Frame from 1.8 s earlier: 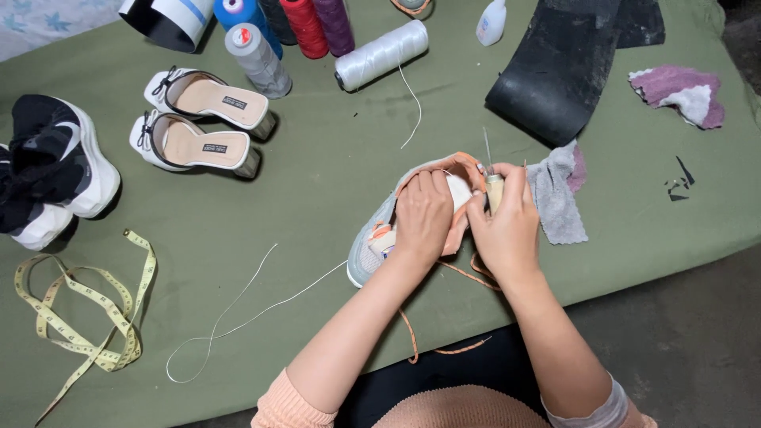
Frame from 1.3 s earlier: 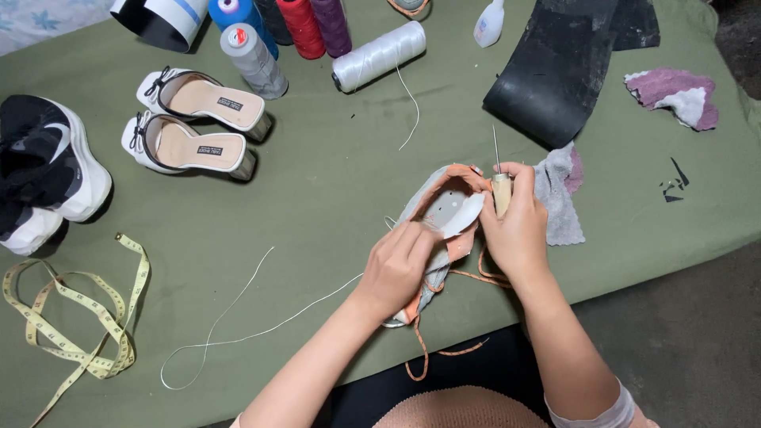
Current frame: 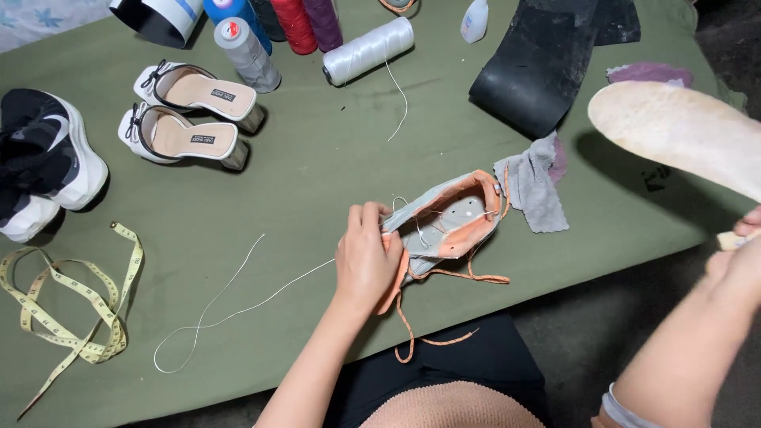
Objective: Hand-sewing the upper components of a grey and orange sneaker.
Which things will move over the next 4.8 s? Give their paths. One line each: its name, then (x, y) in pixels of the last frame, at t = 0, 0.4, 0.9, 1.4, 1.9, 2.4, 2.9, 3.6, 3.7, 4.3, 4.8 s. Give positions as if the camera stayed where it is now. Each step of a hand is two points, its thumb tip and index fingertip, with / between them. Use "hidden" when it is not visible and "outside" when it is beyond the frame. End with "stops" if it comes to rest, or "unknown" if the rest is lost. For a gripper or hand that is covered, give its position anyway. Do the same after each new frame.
grey and orange sneaker: (430, 228) (432, 229) (430, 228) (403, 208) (383, 186) (389, 192) (406, 193) (416, 200) (413, 197) (401, 196) (400, 195)
white insole: (684, 131) (643, 172) (633, 162) stops
wooden-handled sewing awl: (730, 240) (725, 219) (659, 205) (564, 204) (478, 208) (406, 211) hidden hidden hidden (401, 213) (400, 212)
left hand: (388, 235)/(384, 218) (403, 236)/(385, 206) (384, 230)/(391, 224) (357, 218)/(364, 210) (360, 205)/(355, 193) (360, 203)/(359, 195) (366, 208)/(370, 189) (375, 221)/(380, 191) (374, 215)/(377, 189) (368, 193)/(372, 188) (367, 192)/(370, 187)
right hand: (744, 218)/(742, 214) (701, 206)/(721, 189) (633, 203)/(644, 191) (553, 206)/(550, 174) (400, 195)/(403, 200) (400, 211)/(402, 208) (419, 229)/(423, 232) (429, 237)/(433, 243) (421, 230)/(423, 225) (410, 219)/(410, 214) (408, 218)/(408, 213)

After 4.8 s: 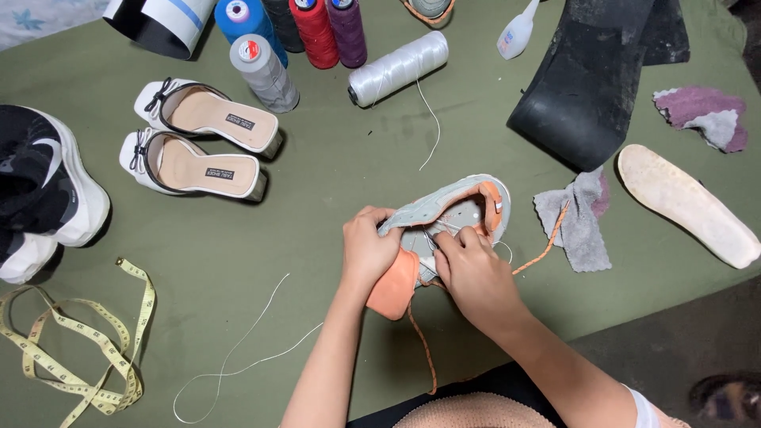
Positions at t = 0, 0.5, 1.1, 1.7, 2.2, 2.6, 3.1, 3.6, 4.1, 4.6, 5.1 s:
grey and orange sneaker: (434, 228) (432, 230) (462, 253) (461, 253) (456, 245) (429, 224) (428, 227) (429, 223) (432, 223) (431, 223) (428, 216)
left hand: (399, 225)/(401, 218) (402, 238)/(400, 221) (422, 266)/(432, 257) (425, 277)/(431, 257) (410, 268)/(420, 249) (389, 235)/(388, 233) stops
right hand: (444, 254)/(442, 247) (442, 253)/(441, 255) (458, 292)/(462, 272) (457, 296)/(462, 283) (448, 294)/(445, 290) (426, 249)/(426, 247) (434, 254)/(431, 254) (428, 248)/(426, 252) (432, 250)/(425, 252) (422, 246)/(420, 246) (422, 242)/(423, 244)

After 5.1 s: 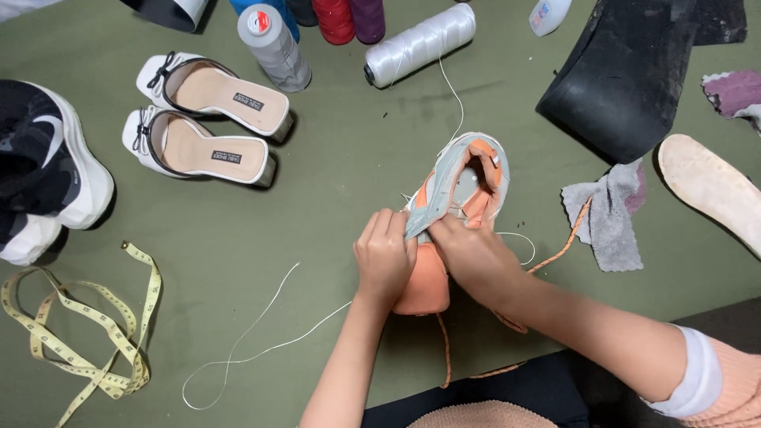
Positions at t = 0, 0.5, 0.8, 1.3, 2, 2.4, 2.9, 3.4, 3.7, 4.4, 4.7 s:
grey and orange sneaker: (446, 208) (440, 209) (440, 203) (439, 206) (484, 217) (489, 226) (495, 224) (486, 233) (482, 230) (491, 228) (493, 227)
left hand: (404, 230)/(406, 223) (401, 228)/(404, 221) (400, 226)/(402, 221) (402, 225)/(402, 217) (447, 244)/(441, 227) (451, 249)/(448, 232) (470, 245)/(450, 222) (440, 213)/(444, 204) (434, 213)/(444, 207) (445, 215)/(453, 200) (451, 211)/(455, 203)
right hand: (439, 236)/(439, 237) (438, 230)/(440, 230) (437, 227)/(438, 232) (434, 220)/(435, 228) (485, 254)/(486, 265) (486, 256)/(486, 273) (473, 257)/(476, 269) (481, 261)/(489, 277) (482, 256)/(481, 281) (499, 251)/(498, 275) (501, 251)/(498, 274)

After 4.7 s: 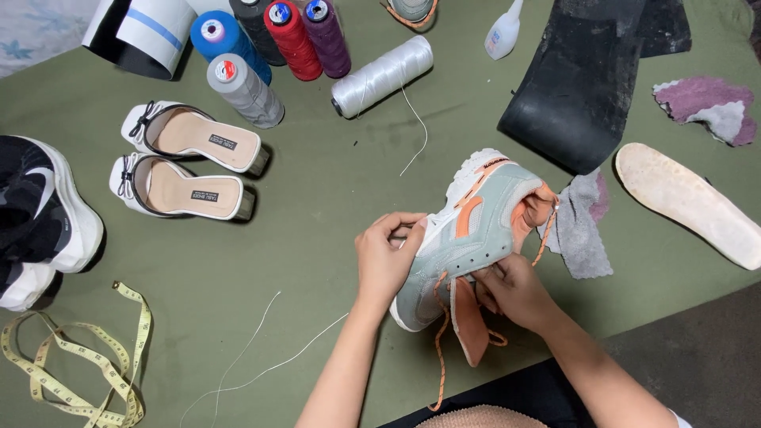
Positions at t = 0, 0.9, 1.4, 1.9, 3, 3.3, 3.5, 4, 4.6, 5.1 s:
grey and orange sneaker: (464, 241) (468, 244) (466, 243) (446, 238) (454, 233) (460, 230) (463, 230) (465, 238) (469, 241) (460, 223)
wooden-handled sewing awl: hidden hidden hidden hidden (452, 260) (453, 253) (458, 251) (471, 247) (472, 255) (551, 269)
left hand: (421, 229)/(424, 221) (422, 232)/(423, 233) (421, 220)/(424, 220) (408, 214)/(410, 217) (424, 255)/(406, 237) (419, 243)/(410, 235) (416, 242)/(409, 235) (419, 239)/(413, 237) (412, 241)/(414, 246) (414, 237)/(407, 240)
right hand: (475, 264)/(475, 287) (468, 269)/(469, 283) (467, 268)/(474, 287) (444, 261)/(448, 256) (441, 261)/(449, 255) (452, 261)/(450, 251) (464, 263)/(462, 261) (482, 262)/(470, 244) (493, 272)/(475, 250) (556, 292)/(545, 268)

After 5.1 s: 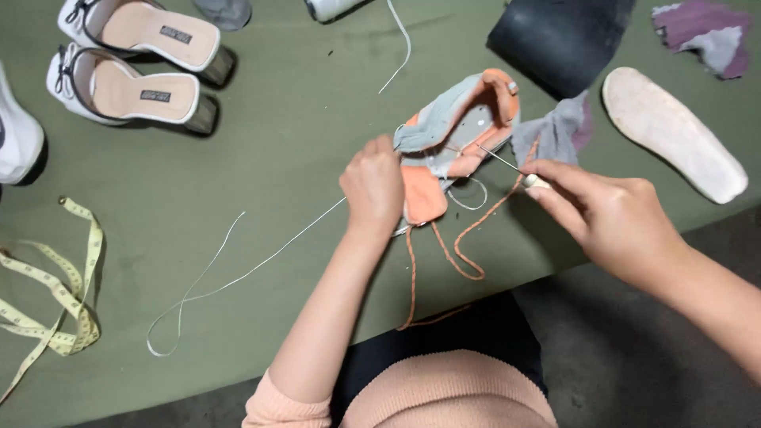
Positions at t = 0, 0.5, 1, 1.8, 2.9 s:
wooden-handled sewing awl: (531, 181) (536, 185) (452, 167) (454, 169) hidden
left hand: (394, 163)/(386, 165) (401, 147)/(401, 140) (400, 153)/(397, 142) (393, 147)/(390, 149) (396, 154)/(390, 155)
right hand: (534, 203)/(525, 181) (529, 195)/(520, 168) (450, 177)/(449, 166) (447, 171)/(444, 153) (432, 176)/(431, 162)

